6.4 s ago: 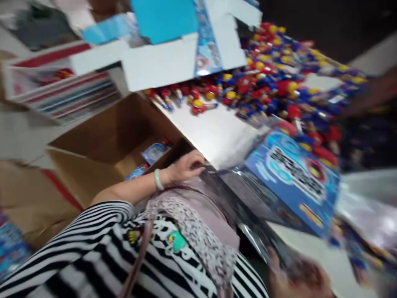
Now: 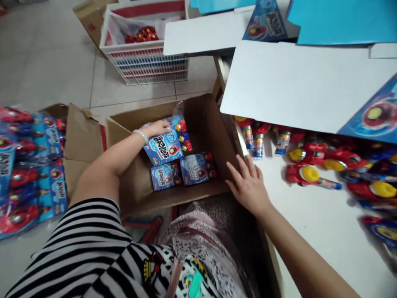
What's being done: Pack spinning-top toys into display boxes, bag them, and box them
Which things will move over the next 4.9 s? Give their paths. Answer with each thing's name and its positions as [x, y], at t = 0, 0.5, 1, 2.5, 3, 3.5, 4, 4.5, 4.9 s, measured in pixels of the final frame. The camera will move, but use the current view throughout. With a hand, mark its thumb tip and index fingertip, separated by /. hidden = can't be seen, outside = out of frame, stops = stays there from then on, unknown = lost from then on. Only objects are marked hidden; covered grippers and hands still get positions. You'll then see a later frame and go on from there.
filled blue display box: [167, 142] [192, 141] hidden hidden hidden hidden hidden hidden hidden
clear plastic bag: [171, 132] [193, 140] hidden hidden hidden hidden hidden hidden hidden
foldable blue and white display box: [323, 74] [323, 74] [323, 74] hidden hidden hidden hidden hidden outside
left hand: [172, 133]/[170, 132] [196, 132]/[194, 131] unknown
right hand: [228, 178]/[228, 162] [235, 186]/[229, 163] [231, 184]/[228, 167] unknown

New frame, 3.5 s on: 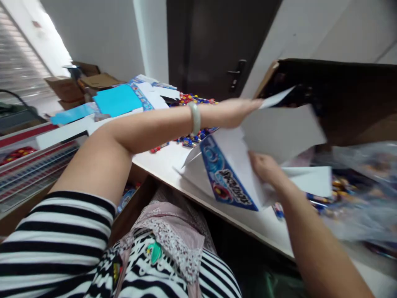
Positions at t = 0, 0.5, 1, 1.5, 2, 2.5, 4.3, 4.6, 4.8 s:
foldable blue and white display box: [242, 161] [238, 169] [225, 164] [214, 163] [211, 161] [215, 162] [215, 149] [217, 154] [220, 151]
left hand: [242, 116]/[270, 106] [233, 146]/[235, 147] [221, 145]/[221, 149] [220, 138]/[226, 127] [205, 159]/[208, 157] [206, 175]/[211, 161] [179, 151]/[181, 153] [189, 152]/[196, 158] [186, 151]/[197, 153]
right hand: [246, 151]/[248, 164] [298, 197]/[296, 189] [303, 161]/[289, 156] [223, 161]/[238, 140] [216, 153]/[239, 140] [221, 156]/[247, 144] [236, 177]/[236, 176] [242, 170]/[220, 166] [245, 173]/[228, 166]

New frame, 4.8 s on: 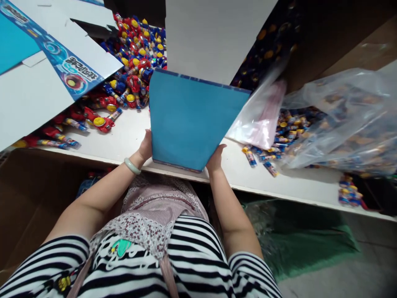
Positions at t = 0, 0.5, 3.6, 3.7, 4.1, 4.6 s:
foldable blue and white display box: [192, 116] [188, 117] [182, 135] stops
red spinning-top toy: hidden hidden [180, 109] [178, 108] [171, 110] [171, 108]
red spinning-top toy: hidden hidden [150, 95] [146, 98] [146, 96] [174, 100]
left hand: [145, 127]/[163, 124] [159, 129]/[160, 122] [148, 112]/[147, 110] [145, 112]/[143, 112] [142, 108]/[146, 116] [157, 123]/[160, 106]
right hand: [224, 139]/[204, 131] [210, 112]/[218, 92] [176, 113]/[178, 100] [175, 113]/[177, 100] [166, 112]/[168, 96] [168, 103]/[182, 93]

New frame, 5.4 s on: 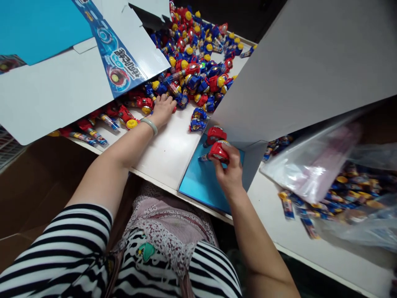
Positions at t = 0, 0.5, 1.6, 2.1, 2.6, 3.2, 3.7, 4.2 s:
red spinning-top toy: [218, 152] [210, 150] [212, 153] stops
red spinning-top toy: [171, 106] [177, 129] [231, 161] [213, 165] [210, 166] [207, 168] stops
red spinning-top toy: [133, 124] [133, 124] [134, 125] [132, 129] [195, 191] [207, 198] [208, 197] [206, 200]
blue spinning-top toy: [197, 125] [197, 125] [197, 125] [197, 125] [197, 125] [197, 122] [193, 127] [170, 125]
left hand: [174, 109]/[178, 107] [174, 137]/[179, 123] [142, 130]/[138, 117] [139, 135]/[136, 123] [203, 194]/[199, 168] [192, 127]/[192, 115] [186, 129]/[192, 122] [173, 110]/[173, 107]
right hand: [212, 157]/[219, 143] [207, 157]/[211, 143] [213, 168]/[236, 152] [207, 174]/[215, 160] [192, 200]/[208, 175] [211, 203]/[215, 192] [209, 202]/[214, 188] [214, 196]/[224, 170]

